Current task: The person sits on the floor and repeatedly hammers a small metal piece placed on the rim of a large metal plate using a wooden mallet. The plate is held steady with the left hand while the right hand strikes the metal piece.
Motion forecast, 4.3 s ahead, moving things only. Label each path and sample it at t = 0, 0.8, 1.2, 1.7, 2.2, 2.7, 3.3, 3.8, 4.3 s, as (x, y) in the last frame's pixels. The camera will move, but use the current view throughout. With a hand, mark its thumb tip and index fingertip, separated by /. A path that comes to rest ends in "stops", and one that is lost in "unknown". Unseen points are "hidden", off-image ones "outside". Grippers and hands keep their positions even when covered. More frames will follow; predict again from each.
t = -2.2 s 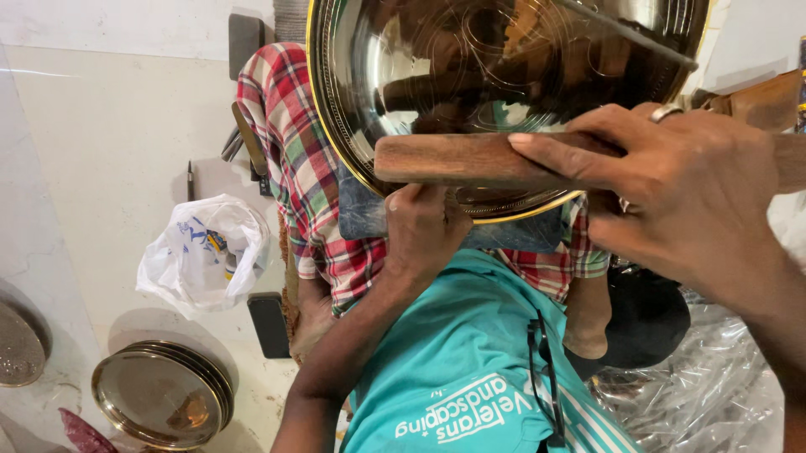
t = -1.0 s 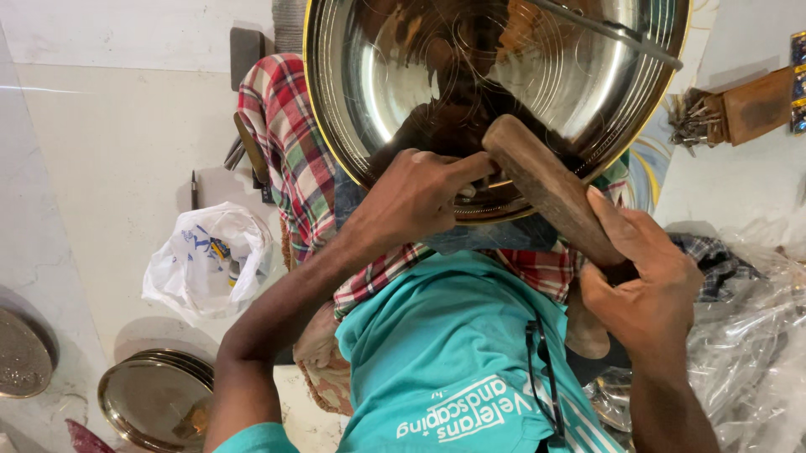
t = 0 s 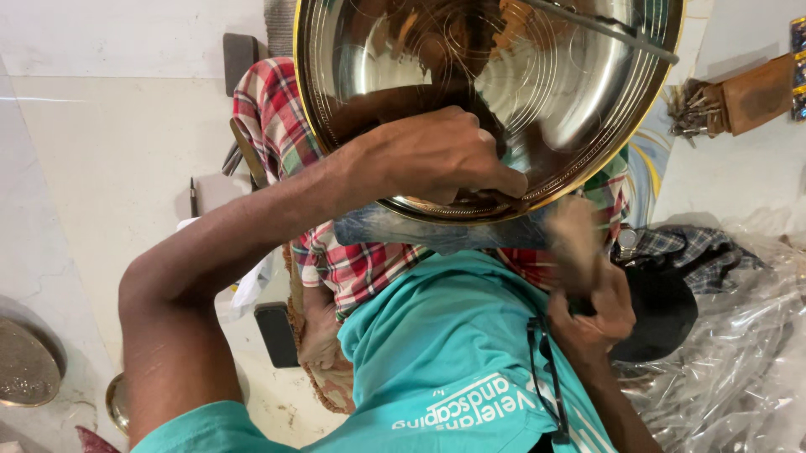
wooden mallet stick: (577, 252) (577, 150) (568, 146) (521, 137) (559, 149) (536, 152) (573, 172) (562, 195) (559, 148)
small metal chisel: (510, 198) hidden hidden hidden hidden hidden (499, 149) hidden hidden
left hand: (465, 173)/(520, 175) (442, 195)/(451, 138) (442, 191)/(438, 157) (438, 184)/(441, 161) (450, 183)/(452, 159) (452, 202)/(464, 167) (464, 169)/(496, 141) (467, 162)/(509, 147) (447, 186)/(445, 135)
right hand: (559, 280)/(593, 251) (619, 186)/(574, 113) (617, 193)/(539, 125) (577, 180)/(509, 114) (571, 180)/(500, 117) (587, 195)/(544, 117) (568, 242)/(601, 174) (587, 236)/(618, 190) (616, 199)/(567, 119)

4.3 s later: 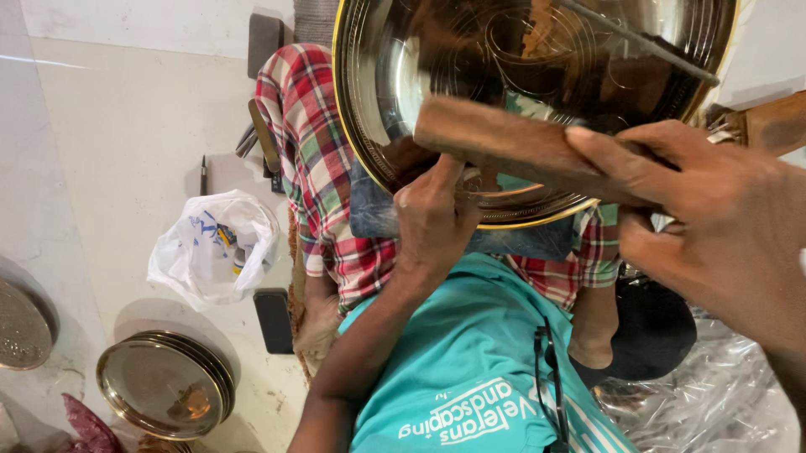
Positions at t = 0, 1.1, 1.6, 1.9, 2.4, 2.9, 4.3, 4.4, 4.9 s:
wooden mallet stick: (579, 161) (563, 229) (615, 185) (582, 157) (572, 141) (555, 154) (755, 117) (751, 126) (755, 116)
small metal chisel: hidden (506, 175) (508, 159) (499, 157) (466, 163) hidden (428, 166) (451, 172) (358, 115)
left hand: (460, 189)/(464, 137) (480, 180)/(521, 153) (460, 172)/(507, 148) (461, 188)/(493, 143) (445, 191)/(459, 150) (458, 172)/(454, 141) (452, 181)/(437, 149) (474, 197)/(463, 161) (388, 124)/(361, 102)
right hand: (631, 218)/(591, 133) (578, 280)/(611, 236) (595, 246)/(642, 201) (598, 230)/(609, 162) (613, 199)/(583, 114) (590, 201)/(545, 119) (668, 164)/(691, 159) (668, 185)/(683, 178) (652, 140)/(757, 127)

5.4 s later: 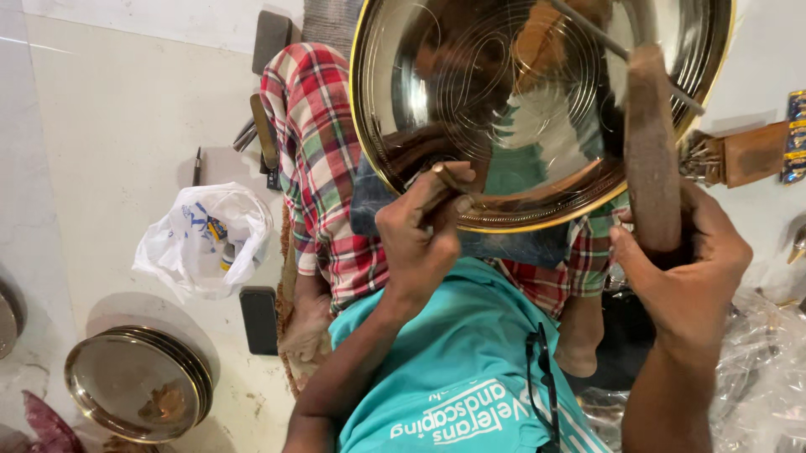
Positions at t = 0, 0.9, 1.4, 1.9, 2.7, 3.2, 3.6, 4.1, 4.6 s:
wooden mallet stick: (655, 161) (575, 166) (585, 182) (572, 249) (574, 237) (578, 211) (575, 254) (556, 234) (580, 191)
small metal chisel: (451, 181) hidden hidden (501, 199) (507, 199) (497, 183) (498, 210) hidden hidden
left hand: (459, 201)/(461, 168) (452, 212)/(458, 189) (453, 214)/(475, 180) (467, 207)/(500, 193) (490, 223)/(511, 194) (450, 206)/(499, 178) (452, 195)/(515, 196) (453, 206)/(503, 181) (438, 214)/(457, 170)
right hand: (618, 228)/(652, 187) (603, 204)/(515, 127) (628, 226)/(597, 144) (583, 299)/(609, 239) (575, 292)/(600, 238) (589, 269)/(615, 204) (560, 298)/(596, 257) (570, 281)/(597, 237) (598, 230)/(573, 150)

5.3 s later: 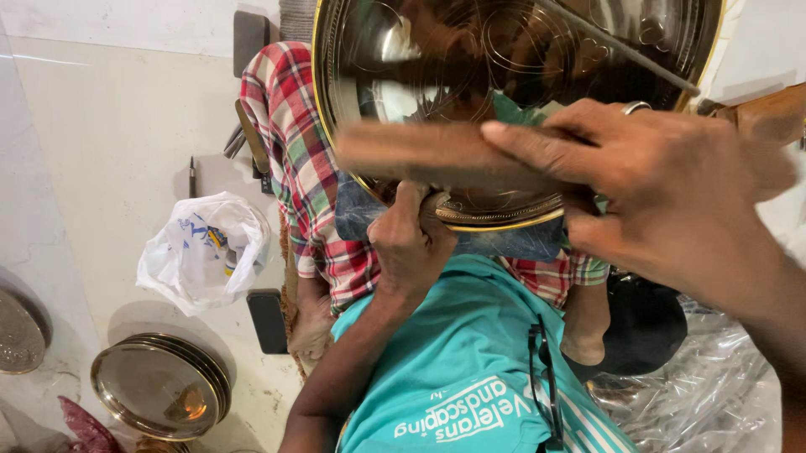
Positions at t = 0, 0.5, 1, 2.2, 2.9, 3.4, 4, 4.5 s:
wooden mallet stick: (554, 159) (547, 144) (539, 148) (565, 161) (564, 220) (594, 258) (604, 186) (557, 160)
small metal chisel: hidden (446, 175) (439, 179) (467, 165) (508, 190) (506, 209) (494, 179) (461, 168)
left hand: (431, 206)/(432, 181) (432, 213)/(442, 173) (440, 199)/(441, 170) (444, 199)/(464, 166) (452, 187)/(496, 175) (465, 187)/(521, 195) (447, 199)/(485, 172) (443, 205)/(459, 159)
right hand: (570, 209)/(490, 134) (574, 193)/(522, 106) (568, 195)/(512, 113) (600, 206)/(569, 122) (560, 276)/(591, 223) (562, 279)/(604, 258) (594, 256)/(610, 193) (584, 211)/(553, 122)

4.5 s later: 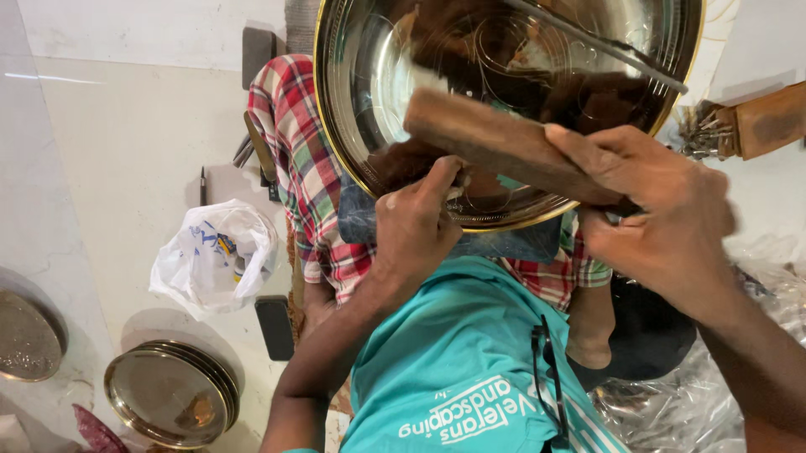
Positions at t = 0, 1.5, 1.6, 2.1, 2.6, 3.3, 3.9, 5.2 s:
wooden mallet stick: (554, 161) (564, 143) (563, 141) (575, 138) (618, 227) (578, 150) (575, 143) (631, 178)
small metal chisel: (461, 172) hidden hidden (508, 138) (535, 171) (474, 132) hidden (511, 151)
left hand: (445, 208)/(459, 164) (459, 165)/(467, 134) (457, 172)/(466, 130) (468, 177)/(498, 134) (491, 165)/(547, 150) (445, 169)/(471, 116) (457, 174)/(462, 139) (483, 175)/(505, 145)
right hand: (583, 211)/(548, 124) (586, 216)/(551, 119) (606, 203)/(569, 105) (623, 224)/(616, 149) (593, 264)/(629, 224) (593, 219)/(619, 159) (641, 198)/(575, 111) (605, 241)/(645, 187)

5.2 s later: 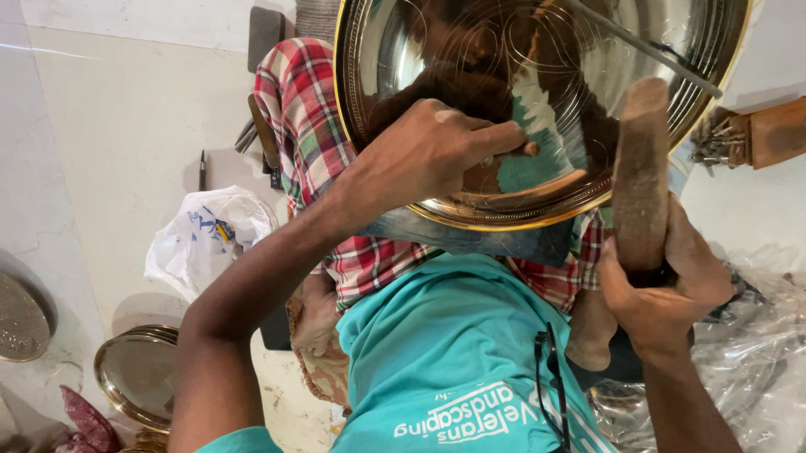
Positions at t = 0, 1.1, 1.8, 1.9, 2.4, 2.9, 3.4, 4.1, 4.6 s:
wooden mallet stick: (642, 182) (571, 132) (600, 140) (599, 146) (591, 203) (637, 164) (583, 150) (562, 119) (611, 139)
small metal chisel: (524, 150) (449, 148) (497, 132) (510, 137) (524, 152) (506, 144) (492, 145) (473, 147) (514, 152)
left hand: (494, 172)/(518, 143) (455, 171)/(457, 145) (466, 166)/(490, 119) (466, 162)/(502, 126) (494, 177)/(519, 144) (471, 165)/(498, 141) (454, 185)/(462, 142) (457, 175)/(472, 137) (466, 176)/(503, 142)
right hand: (611, 244)/(657, 192) (652, 188)/(589, 106) (643, 209)/(645, 129) (625, 224)/(652, 142) (607, 273)/(644, 222) (630, 234)/(664, 180) (626, 214)/(571, 117) (612, 190)/(604, 93) (622, 230)/(642, 150)

